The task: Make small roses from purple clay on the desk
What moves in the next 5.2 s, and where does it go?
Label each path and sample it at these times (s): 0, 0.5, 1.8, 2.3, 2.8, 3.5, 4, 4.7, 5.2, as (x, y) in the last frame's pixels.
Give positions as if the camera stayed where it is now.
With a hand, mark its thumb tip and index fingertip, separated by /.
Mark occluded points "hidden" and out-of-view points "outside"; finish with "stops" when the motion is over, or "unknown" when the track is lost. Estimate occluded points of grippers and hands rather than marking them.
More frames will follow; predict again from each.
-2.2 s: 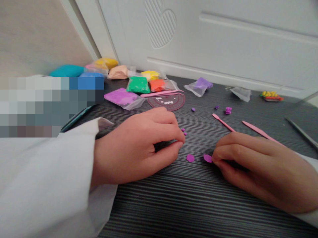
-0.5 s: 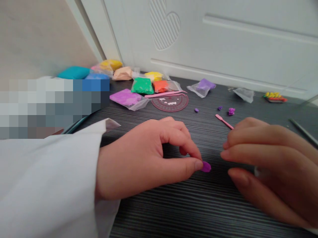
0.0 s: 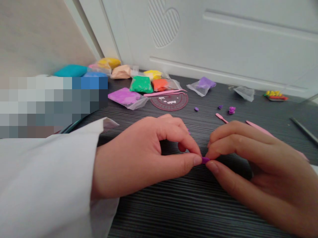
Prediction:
flat purple clay petal: (203, 160) (202, 160) (198, 159) (199, 159) (199, 156) stops
flat purple clay petal: (207, 160) (205, 160) (203, 158) (203, 159) (202, 155) stops
left hand: (196, 158)/(200, 163) (192, 163)/(200, 165) (191, 160)/(197, 160) (191, 159)/(198, 161) (192, 158)/(196, 158) (194, 158)/(200, 162) (193, 157)/(197, 164) (194, 159)/(198, 158) (192, 160)/(199, 159)
right hand: (213, 164)/(211, 169) (211, 162)/(210, 169) (208, 159)/(211, 167) (210, 159)/(213, 166) (210, 156)/(210, 162) (209, 157)/(209, 162) (209, 157)/(208, 163) (205, 156)/(201, 159) (207, 155)/(204, 160)

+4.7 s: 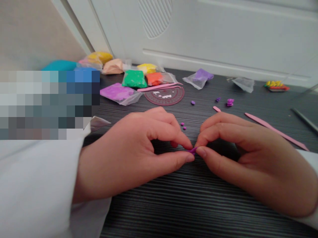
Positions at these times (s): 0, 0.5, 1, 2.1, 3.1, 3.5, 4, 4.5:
left hand: (189, 154)/(193, 153) (187, 155)/(194, 154) (186, 153)/(192, 156) (184, 154)/(191, 155) (184, 153)/(189, 158) (182, 150)/(190, 154) (179, 156)/(187, 168) (181, 156)/(189, 168)
right hand: (200, 151)/(197, 154) (203, 150)/(199, 154) (203, 150)/(199, 156) (202, 153)/(198, 157) (199, 153)/(196, 158) (206, 147)/(207, 154) (204, 146)/(204, 154) (203, 146)/(204, 153)

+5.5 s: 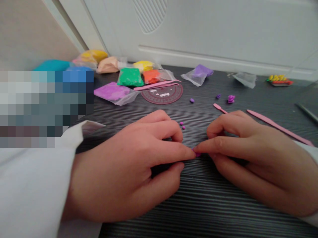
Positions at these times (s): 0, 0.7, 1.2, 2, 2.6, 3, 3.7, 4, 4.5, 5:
small purple clay piece: (183, 128) (183, 128) (183, 128) (186, 136) (186, 137) (199, 151) hidden hidden hidden hidden
left hand: (180, 163)/(196, 166) (178, 161)/(190, 168) (170, 128)/(181, 129) (186, 132)/(188, 134) (187, 134)/(194, 125) (201, 147)/(208, 112) (182, 128)/(189, 101) (179, 128)/(187, 113) (176, 133)/(187, 121) (174, 134)/(184, 122)
right hand: (218, 153)/(200, 159) (219, 161)/(213, 170) (229, 163)/(216, 177) (235, 164)/(212, 172) (227, 159)/(218, 163) (218, 153)/(210, 152) (229, 145)/(224, 148) (227, 152)/(219, 154) (234, 166)/(216, 152) (236, 164)/(217, 152)

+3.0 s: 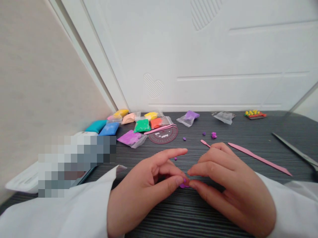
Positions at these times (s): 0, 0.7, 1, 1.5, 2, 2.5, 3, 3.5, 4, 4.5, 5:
small purple clay piece: (185, 180) hidden hidden hidden hidden hidden hidden hidden (204, 179) stops
left hand: (185, 177)/(189, 151) (173, 163)/(177, 145) (172, 164)/(177, 152) (171, 167)/(178, 158) (170, 168)/(176, 158) (171, 168)/(178, 160) (171, 170)/(179, 165) (172, 170)/(179, 165) stops
right hand: (195, 180)/(189, 180) (207, 174)/(205, 177) (210, 181)/(207, 184) (215, 193)/(205, 182) (215, 190)/(205, 181) (217, 189)/(206, 185) (217, 188)/(208, 187) (215, 186)/(210, 190) (220, 181)/(203, 178) (217, 184)/(207, 188) (219, 186)/(212, 191)

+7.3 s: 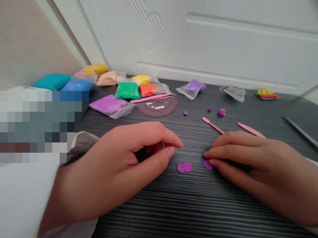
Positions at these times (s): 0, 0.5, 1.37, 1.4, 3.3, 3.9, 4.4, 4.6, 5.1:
right hand: (220, 156)/(206, 162) (216, 157)/(206, 162) (216, 156)/(208, 162) (216, 156)/(208, 163) (221, 161)/(214, 163) (221, 163)/(213, 169) (222, 161)/(212, 167) (221, 161)/(211, 166) (214, 161)/(212, 167)

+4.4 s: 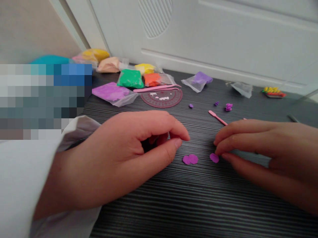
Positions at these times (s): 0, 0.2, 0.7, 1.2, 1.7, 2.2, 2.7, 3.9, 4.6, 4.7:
small purple clay piece: (214, 158) (214, 158) (214, 158) (214, 158) (215, 163) (202, 161) (200, 159) stops
left hand: (179, 142)/(189, 145) (178, 142)/(187, 146) (179, 142)/(189, 147) (178, 144)/(189, 146) (177, 145)/(189, 148) (177, 163)/(194, 172) (178, 166)/(183, 177) (173, 160)/(177, 175) (174, 161)/(186, 175) (174, 160)/(184, 173)
right hand: (229, 154)/(216, 160) (228, 154)/(216, 159) (220, 154)/(217, 160) (210, 154)/(210, 153) (224, 160)/(223, 164) (212, 157)/(210, 163) (210, 155)/(207, 163) (212, 159)/(202, 161) (214, 159)/(199, 160) (221, 160)/(201, 160)

